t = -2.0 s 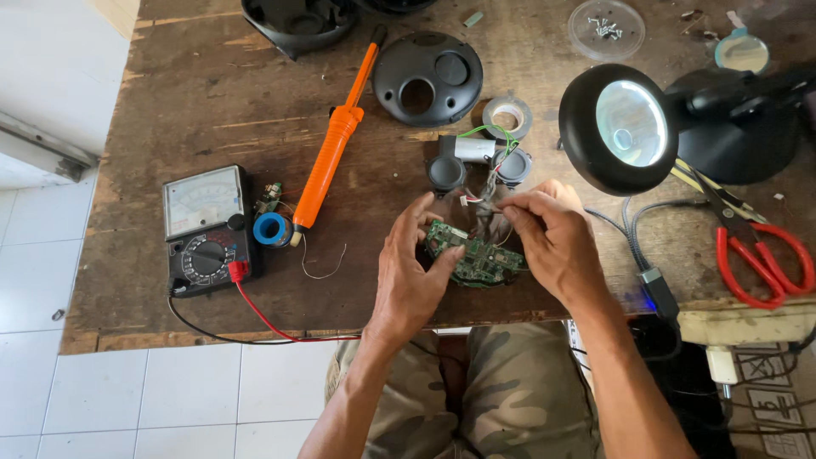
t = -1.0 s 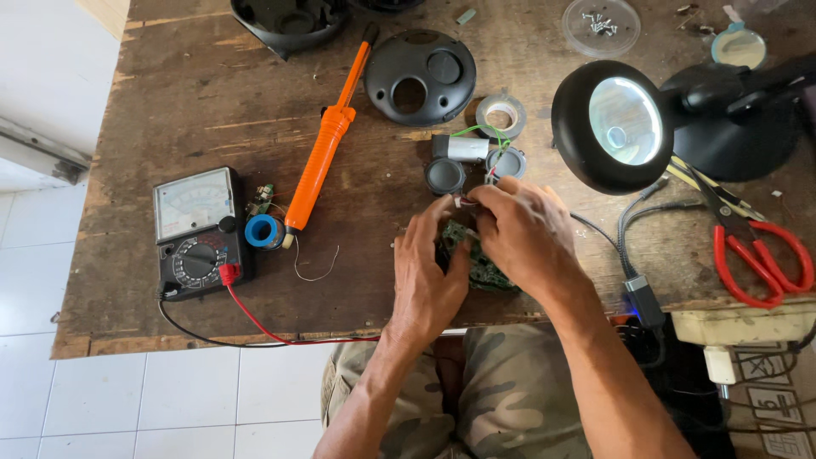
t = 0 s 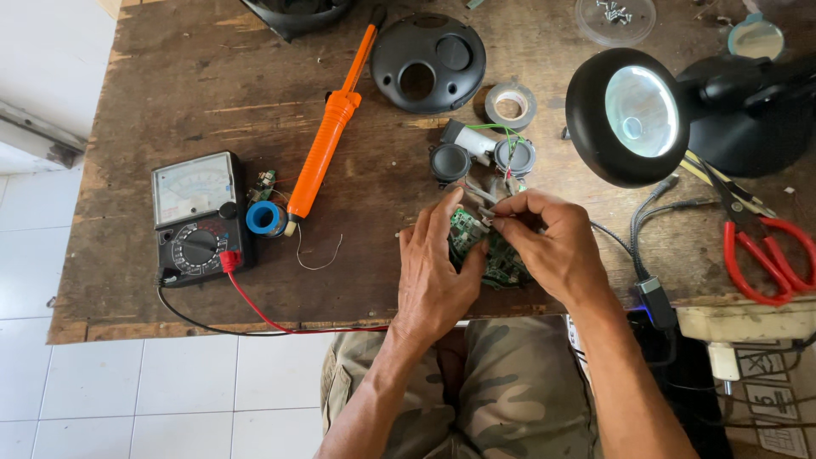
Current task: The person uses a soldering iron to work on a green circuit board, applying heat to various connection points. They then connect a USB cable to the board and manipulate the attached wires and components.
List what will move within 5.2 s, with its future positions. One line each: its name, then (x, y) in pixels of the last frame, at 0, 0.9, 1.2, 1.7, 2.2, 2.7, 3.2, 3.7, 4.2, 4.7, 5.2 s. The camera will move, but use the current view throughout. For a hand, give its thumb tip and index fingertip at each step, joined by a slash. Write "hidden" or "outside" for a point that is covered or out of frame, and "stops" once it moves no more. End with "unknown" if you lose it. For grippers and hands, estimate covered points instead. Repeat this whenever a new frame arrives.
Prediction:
green circuit board: (487, 251) (465, 240) (481, 244) (488, 259) (492, 258) (481, 257) (482, 256) (482, 256) (483, 249) (483, 251) (491, 255)
multi-head USB cable: (654, 301) (654, 301) (654, 301) (654, 301) (576, 232) (618, 323) stops
small green USB port board: hidden (522, 191) (526, 195) (531, 201) (537, 206) hidden hidden hidden hidden hidden hidden
red and black wire with white connector: (497, 217) (471, 219) (490, 222) (491, 221) (495, 221) (481, 224) (480, 224) (487, 220) stops
left hand: (486, 248)/(462, 189) (478, 249)/(465, 206) (482, 245)/(456, 187) (473, 225)/(473, 218) (474, 223)/(470, 226) (478, 228)/(472, 229) (471, 228)/(466, 231) (448, 217)/(455, 224) (477, 243)/(459, 218) (480, 239)/(464, 213) (477, 238)/(463, 213)
right hand: (495, 222)/(491, 213) (483, 220)/(473, 212) (497, 214)/(489, 205) (500, 218)/(491, 201) (566, 230)/(566, 209) (489, 230)/(484, 217) (488, 226)/(484, 223) (493, 218)/(489, 211) (495, 219)/(487, 212) (495, 222)/(492, 222) (492, 215)/(494, 226)

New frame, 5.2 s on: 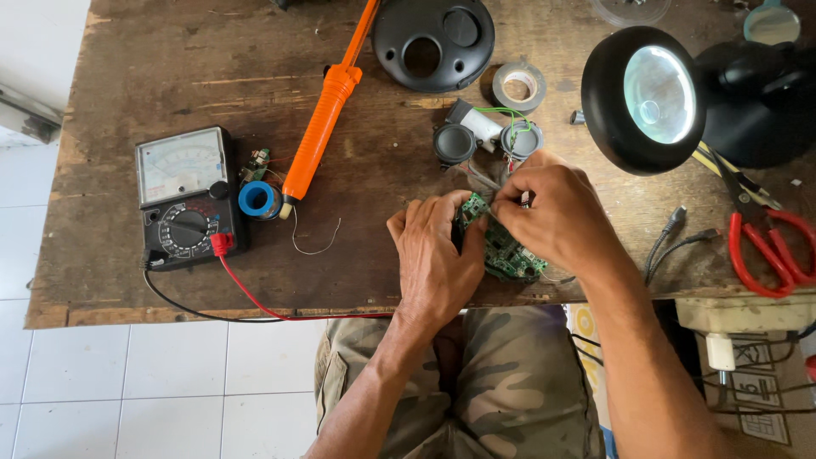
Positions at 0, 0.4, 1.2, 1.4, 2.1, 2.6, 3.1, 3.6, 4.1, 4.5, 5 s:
green circuit board: (500, 242) (499, 254) (514, 253) (513, 249) (562, 254) stops
multi-head USB cable: (648, 274) (648, 274) (606, 267) (591, 241) (572, 210) (566, 213) (559, 212) (552, 212) (611, 306) (588, 324) (694, 236)
small green USB port board: hidden hidden (557, 226) (553, 213) (549, 192) (531, 206) (530, 206) (529, 211) (521, 197) (523, 201) (520, 177)
red and black wire with white connector: (493, 212) (487, 206) (472, 193) stops
left hand: (483, 224)/(469, 198) (479, 227)/(470, 201) (502, 253)/(480, 213) (498, 284)/(477, 214) (512, 224)/(548, 180) (532, 221)/(530, 203) (530, 220)/(528, 207) (530, 224)/(527, 215) (519, 210)/(516, 201) (522, 213)/(509, 210) (523, 195)/(508, 185)
right hand: (499, 201)/(501, 212) (492, 207)/(495, 218) (606, 290)/(617, 269) (611, 248)/(595, 235) (566, 214)/(571, 205) (546, 210)/(542, 197) (546, 212)/(542, 197) (547, 212)/(545, 204) (630, 253)/(644, 233) (573, 353)/(568, 340) (775, 263)/(768, 252)

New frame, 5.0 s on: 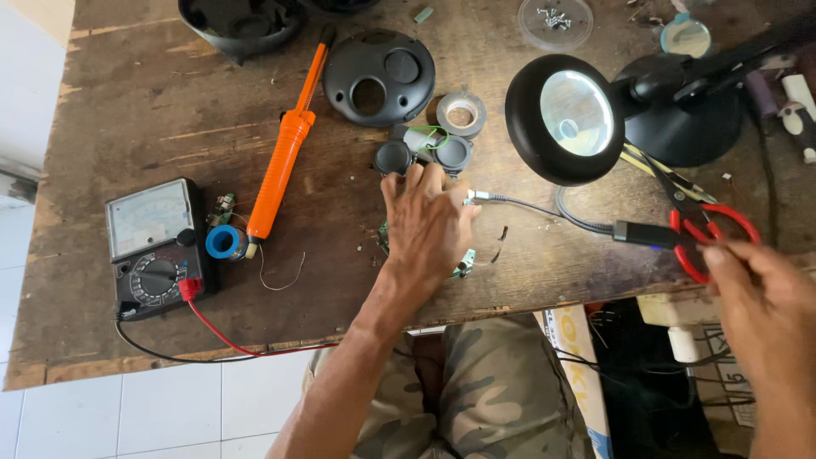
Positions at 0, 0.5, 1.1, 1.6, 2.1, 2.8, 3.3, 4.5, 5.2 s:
green circuit board: (462, 261) (462, 261) (462, 261) (462, 261) (462, 261) (462, 261) (389, 279) (399, 268) (409, 276)
multi-head USB cable: (641, 235) (614, 186) (612, 201) (610, 204) (618, 209) stops
small green USB port board: (469, 196) (461, 190) (448, 189) (446, 193) (460, 193) (450, 189) stops
left hand: (475, 213)/(459, 205) (464, 209)/(451, 195) (389, 236)/(369, 199) (439, 208)/(441, 181) (459, 200)/(451, 204) (370, 227)/(365, 197) (380, 240)/(369, 194) (393, 234)/(391, 226) (404, 249)/(398, 229)
right hand: (716, 253)/(711, 243) (665, 173)/(669, 166) (651, 205)/(677, 163) (482, 204)/(482, 183) (470, 192)/(470, 185) (468, 246)/(482, 208) (426, 292)/(470, 209) (453, 247)/(457, 238) (448, 267)/(458, 241)

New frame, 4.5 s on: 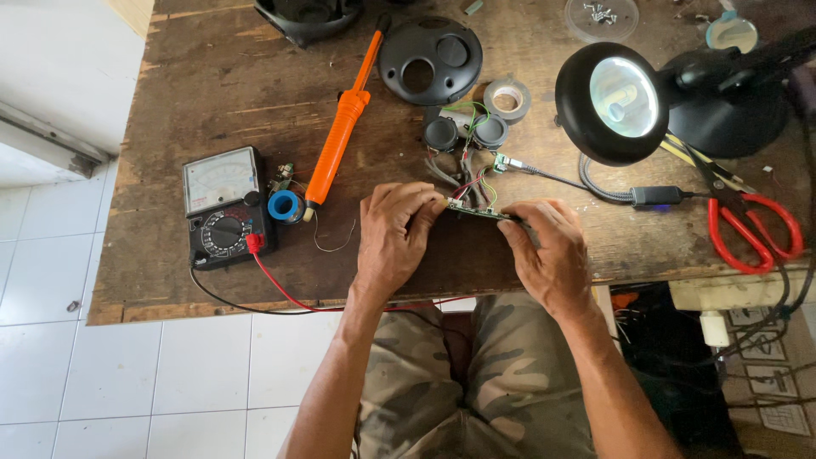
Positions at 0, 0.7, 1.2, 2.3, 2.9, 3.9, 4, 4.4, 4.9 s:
left hand: (445, 204)/(442, 198) (455, 218)/(449, 201) (477, 242)/(449, 202) (469, 250)/(447, 204) stops
right hand: (500, 219)/(503, 213) (494, 237)/(506, 213) (491, 238)/(501, 214) stops

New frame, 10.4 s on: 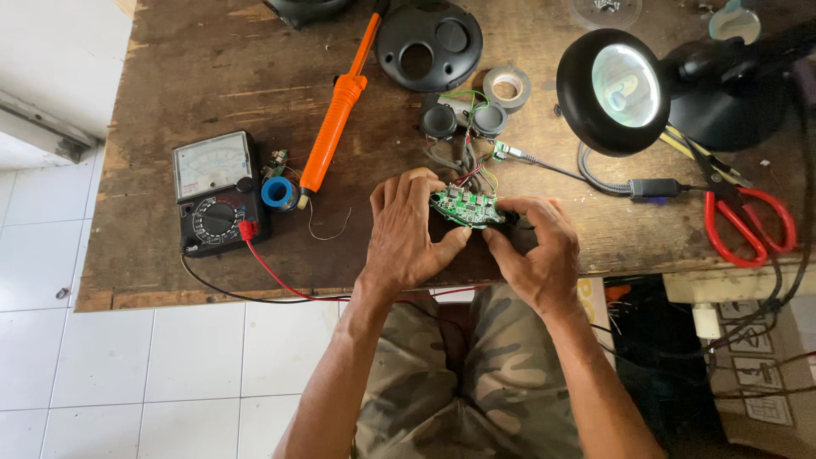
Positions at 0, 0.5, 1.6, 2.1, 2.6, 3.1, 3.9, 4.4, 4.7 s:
left hand: (467, 239)/(442, 192) (467, 240)/(441, 192) (468, 240)/(442, 192) (468, 240)/(442, 191) (470, 239)/(442, 191) (469, 240)/(443, 192) (458, 226)/(435, 164) stops
right hand: (483, 228)/(497, 204) (483, 229)/(497, 204) (481, 228)/(496, 203) (482, 228)/(497, 203) (482, 229)/(497, 205) (483, 227)/(497, 202) (490, 230)/(502, 192) (485, 226)/(496, 203) (482, 227)/(483, 223)

